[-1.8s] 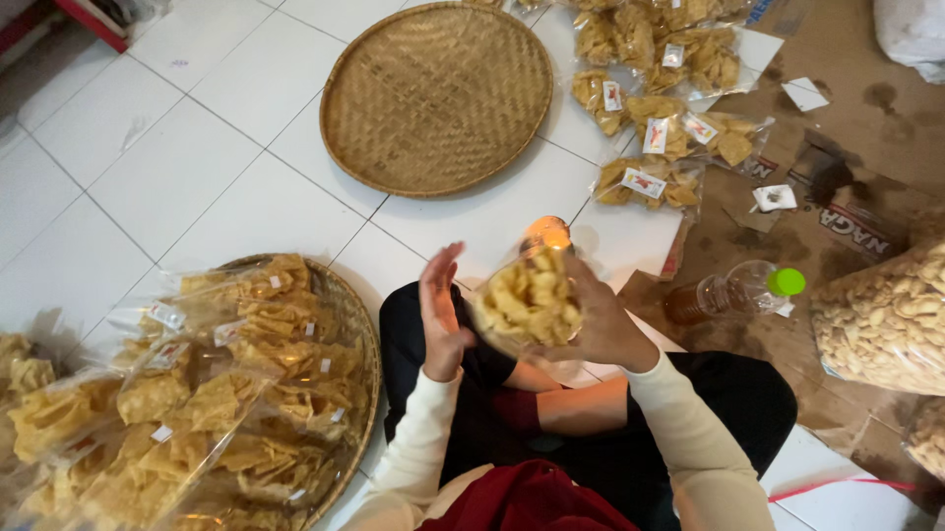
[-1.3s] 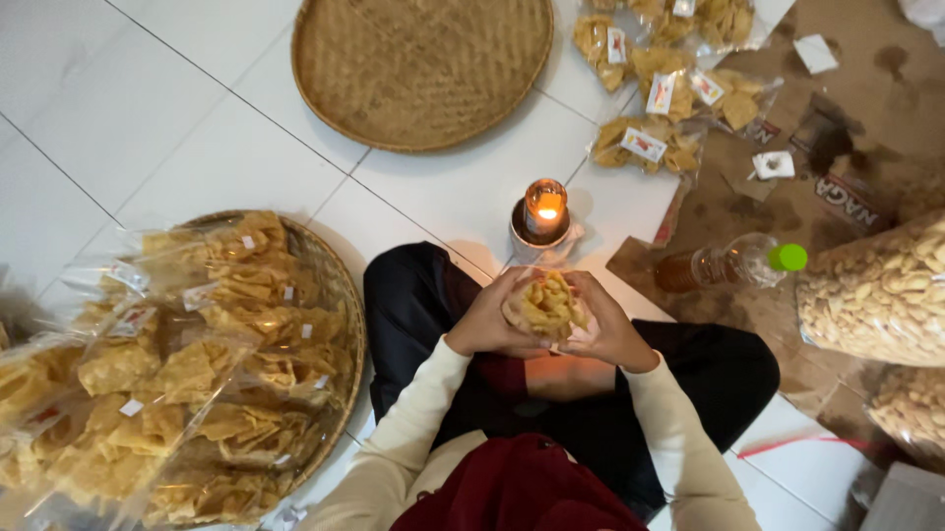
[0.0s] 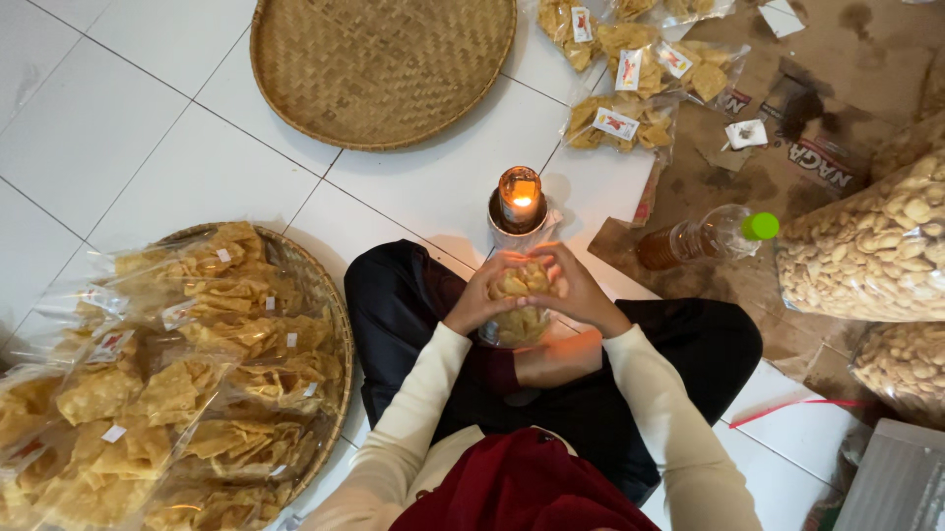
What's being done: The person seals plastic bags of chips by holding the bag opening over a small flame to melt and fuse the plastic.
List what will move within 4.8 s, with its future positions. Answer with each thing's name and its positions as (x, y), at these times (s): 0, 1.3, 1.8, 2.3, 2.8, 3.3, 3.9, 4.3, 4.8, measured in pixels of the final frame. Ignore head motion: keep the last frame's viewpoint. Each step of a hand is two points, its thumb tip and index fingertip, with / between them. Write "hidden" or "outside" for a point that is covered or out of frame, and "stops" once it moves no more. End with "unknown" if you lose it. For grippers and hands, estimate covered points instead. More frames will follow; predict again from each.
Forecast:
clear plastic bag of chips: (518, 298) (518, 305) (520, 312) (520, 310) (521, 313) (524, 313) (525, 310) (519, 290) (522, 273)
left hand: (525, 300)/(526, 263) (476, 255)/(500, 271) (491, 264)/(507, 273) (488, 290)/(501, 281) (512, 282)/(509, 260) (531, 282)/(523, 274) (530, 268)/(525, 265) (521, 227)/(515, 223) (519, 215)/(514, 212)
right hand: (527, 302)/(530, 255) (573, 246)/(536, 259) (572, 260)/(544, 272) (569, 276)/(560, 271) (564, 283)/(553, 277) (566, 277)/(559, 271) (544, 272)/(542, 260) (537, 231)/(538, 224) (544, 221)/(546, 216)

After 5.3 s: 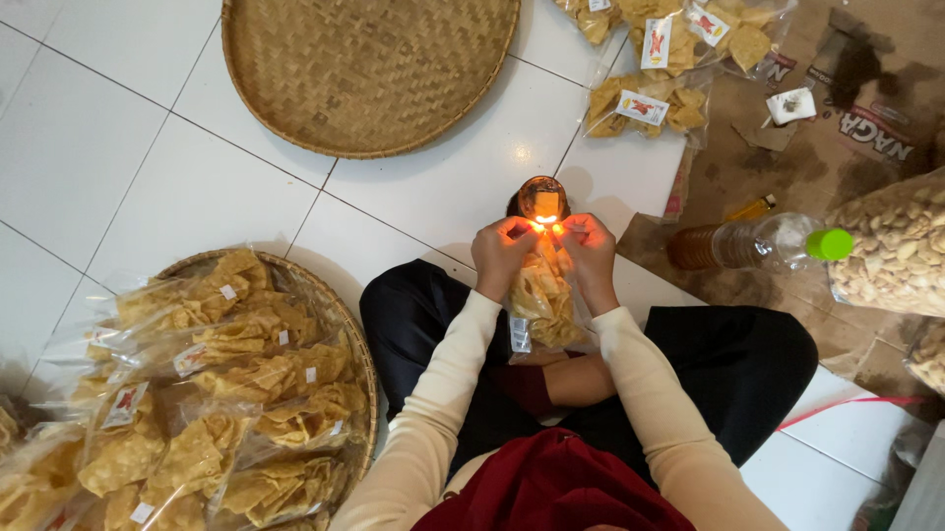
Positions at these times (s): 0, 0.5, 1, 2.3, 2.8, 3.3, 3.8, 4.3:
clear plastic bag of chips: (542, 296) (541, 296) (539, 301) (539, 309) (540, 312) (563, 336) (564, 335) (554, 310)
left hand: (533, 233)/(529, 230) (527, 234)/(521, 228) (522, 241)/(517, 236) (514, 252)/(508, 250) (516, 252)/(509, 252) (557, 278)/(548, 274) (554, 277)/(550, 275) (539, 246)/(535, 245)
right hand: (563, 232)/(563, 226) (558, 231)/(559, 224) (557, 228)/(560, 228) (555, 235)/(551, 238) (566, 236)/(569, 231) (575, 270)/(575, 258) (614, 250)/(616, 237) (570, 243)/(568, 245)

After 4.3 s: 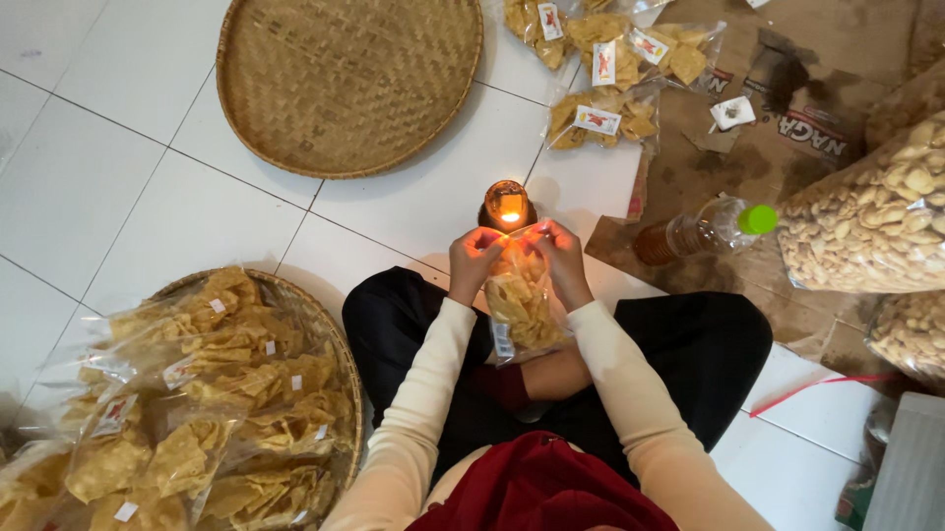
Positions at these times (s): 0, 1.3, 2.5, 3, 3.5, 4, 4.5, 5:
clear plastic bag of chips: (521, 299) (528, 287) (539, 296) stops
left hand: (505, 240)/(502, 240) (503, 235)/(500, 235) (525, 252)/(520, 248) (516, 262)/(516, 253) (518, 266)/(521, 261) (521, 255)/(516, 254) (503, 244)/(501, 242) (511, 244)/(505, 239)

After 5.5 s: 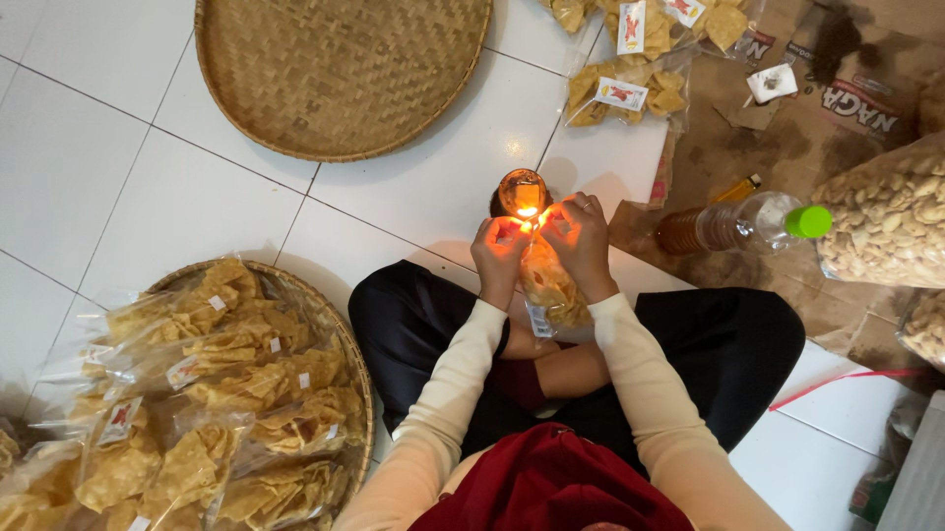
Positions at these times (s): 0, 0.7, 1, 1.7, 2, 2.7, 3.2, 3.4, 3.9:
right hand: (547, 227)/(555, 217) (550, 225)/(556, 216) (549, 226)/(557, 215) (559, 214)/(564, 212) (564, 215)/(569, 212) (573, 215)/(580, 214) (580, 218)/(587, 217) stops

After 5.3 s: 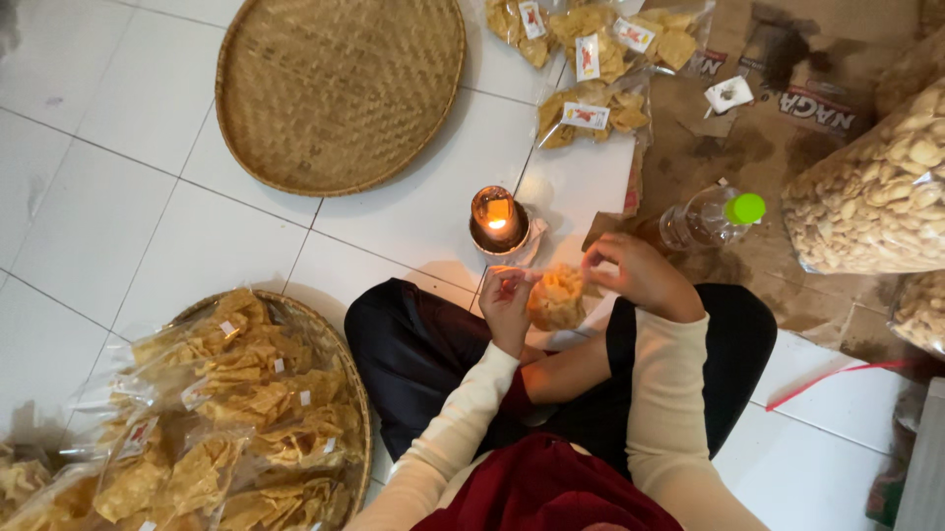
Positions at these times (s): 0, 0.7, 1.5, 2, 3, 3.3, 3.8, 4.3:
clear plastic bag of chips: (557, 296) (584, 206) outside stops
clear plastic bag of chips: (180, 490) (180, 490) (180, 490) (180, 490) (180, 490) (180, 490) (120, 525) (351, 378)
left hand: (532, 274)/(524, 277) (551, 298)/(567, 308) (394, 287)/(379, 274) (142, 457)/(72, 501) (86, 519)/outside outside outside (267, 402)/(255, 429)
right hand: (587, 278)/(592, 268) (598, 171)/(601, 172) (539, 226)/(525, 213) (548, 224)/(542, 213) (557, 231)/(551, 222) (561, 228)/(556, 217) (537, 225)/(558, 245) (508, 258)/(497, 248)

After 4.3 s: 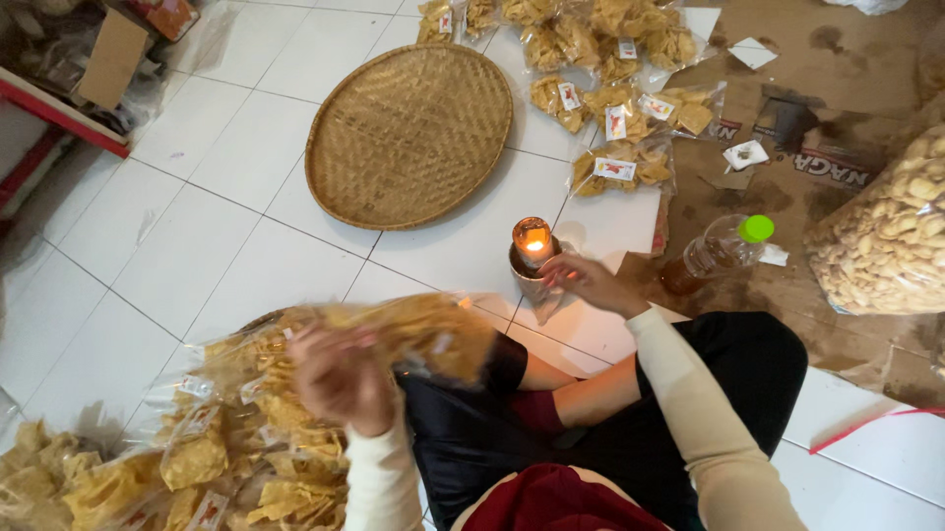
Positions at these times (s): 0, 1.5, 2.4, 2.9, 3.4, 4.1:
clear plastic bag of chips: (418, 339) (452, 239) (549, 284) (556, 313) (552, 327) (537, 345)
left hand: (357, 331)/(349, 342) (494, 272)/(433, 235) (560, 322)/(528, 255) (560, 348)/(538, 271) (559, 353)/(544, 290) (541, 356)/(529, 301)
right hand: (554, 280)/(544, 273) (527, 301)/(520, 247) (553, 321)/(544, 251) (562, 352)/(553, 287) (577, 323)/(557, 280) (555, 315)/(534, 291)

